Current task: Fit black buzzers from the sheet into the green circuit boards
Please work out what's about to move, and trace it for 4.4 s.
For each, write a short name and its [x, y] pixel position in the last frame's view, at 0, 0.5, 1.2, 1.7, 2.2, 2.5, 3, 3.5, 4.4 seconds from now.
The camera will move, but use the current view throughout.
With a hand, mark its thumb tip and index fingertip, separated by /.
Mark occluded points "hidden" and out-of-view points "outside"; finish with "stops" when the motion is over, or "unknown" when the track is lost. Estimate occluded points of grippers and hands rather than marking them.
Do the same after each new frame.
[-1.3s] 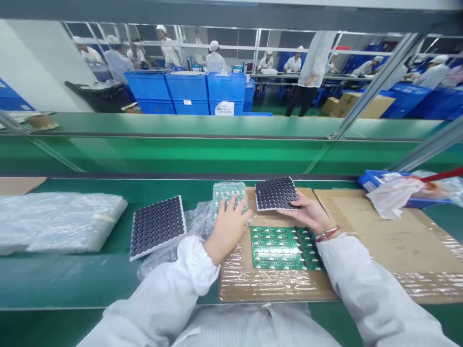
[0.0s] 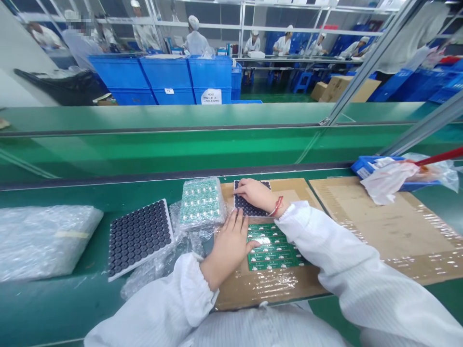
small round black buzzer: hidden hidden hidden [273, 213] [283, 203] [294, 197] [307, 187] [308, 185] hidden
left hand: [259, 242]/[246, 215] [260, 242]/[247, 215] [260, 246]/[249, 215] [261, 261]/[257, 233] [258, 256]/[255, 233] [257, 256]/[255, 233] [251, 240]/[248, 226] [251, 240]/[247, 227] [252, 242]/[244, 231]
right hand: [241, 192]/[232, 195] [247, 193]/[236, 195] [273, 216]/[273, 213] [273, 216]/[273, 216] [286, 207]/[281, 205] [295, 200]/[293, 194] [306, 189]/[307, 186] [307, 189]/[309, 184] [345, 179]/[348, 178]

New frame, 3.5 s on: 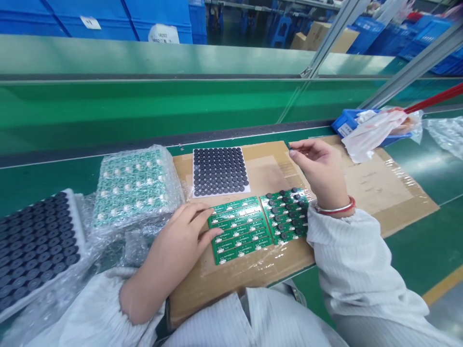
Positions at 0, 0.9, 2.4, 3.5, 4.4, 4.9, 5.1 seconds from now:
small round black buzzer: [290, 147] hidden hidden [249, 199] [249, 199] [248, 198] [258, 189]
right hand: [289, 153]/[291, 146] [337, 134]/[341, 132] [330, 137]/[336, 133] [250, 201]/[245, 201] [251, 202]/[246, 201] [251, 201]/[245, 201] [260, 193]/[255, 190]

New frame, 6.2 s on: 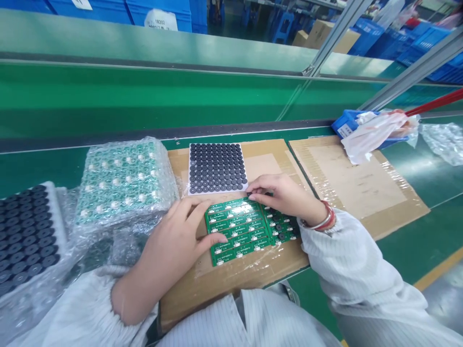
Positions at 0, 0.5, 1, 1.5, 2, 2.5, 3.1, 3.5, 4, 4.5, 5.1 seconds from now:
right hand: [250, 198]/[245, 195] [248, 198]/[243, 197] [247, 198]/[243, 199] [250, 197]/[242, 198] [249, 195]/[243, 198] [251, 194]/[243, 196] [249, 197]/[242, 198] [250, 198]/[242, 198] [252, 196]/[242, 200] [267, 194]/[241, 198] [265, 164]/[253, 167]

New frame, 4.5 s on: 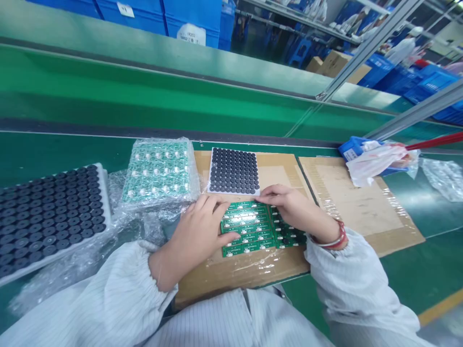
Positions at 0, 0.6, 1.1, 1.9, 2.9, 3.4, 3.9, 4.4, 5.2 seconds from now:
small round black buzzer: hidden hidden hidden [254, 189] [253, 190] [253, 193] [245, 199] [241, 204] hidden
right hand: [277, 201]/[253, 201] [279, 174]/[268, 174] [254, 191]/[256, 194] [256, 192]/[252, 191] [254, 192]/[250, 189] [254, 196]/[250, 192] [248, 198]/[243, 197] [244, 204]/[237, 202] [251, 205]/[237, 202]

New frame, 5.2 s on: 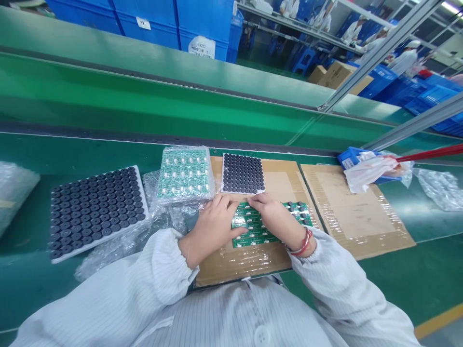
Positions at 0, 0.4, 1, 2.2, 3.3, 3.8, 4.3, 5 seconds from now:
small round black buzzer: hidden hidden hidden [255, 192] [237, 204] stops
right hand: [258, 204]/[245, 202] [261, 209]/[246, 203] [255, 193]/[253, 192] [256, 193]/[253, 190] [240, 206]/[235, 205] [242, 206]/[236, 207] stops

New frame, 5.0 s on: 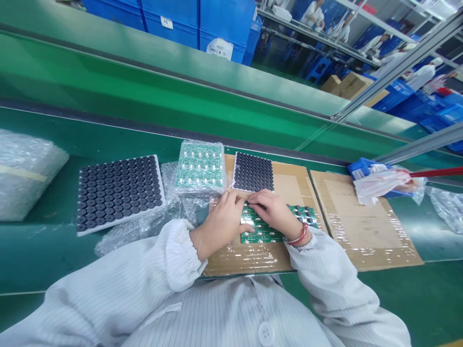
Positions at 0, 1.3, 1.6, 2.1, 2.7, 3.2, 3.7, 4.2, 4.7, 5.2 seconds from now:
small round black buzzer: [249, 203] [257, 203] [259, 199] [255, 203] [254, 203] [251, 207] [251, 203] stops
left hand: [253, 232]/[249, 201] [252, 212]/[247, 203] [253, 211]/[247, 204] [253, 212]/[247, 205] [253, 212]/[247, 205] [249, 212]/[245, 205] stops
right hand: [252, 204]/[247, 206] [258, 204]/[257, 203] [261, 203]/[261, 201] [258, 205]/[257, 204] [256, 205]/[254, 204] [255, 210]/[249, 208] [267, 189]/[264, 190] [260, 192]/[260, 192] stops

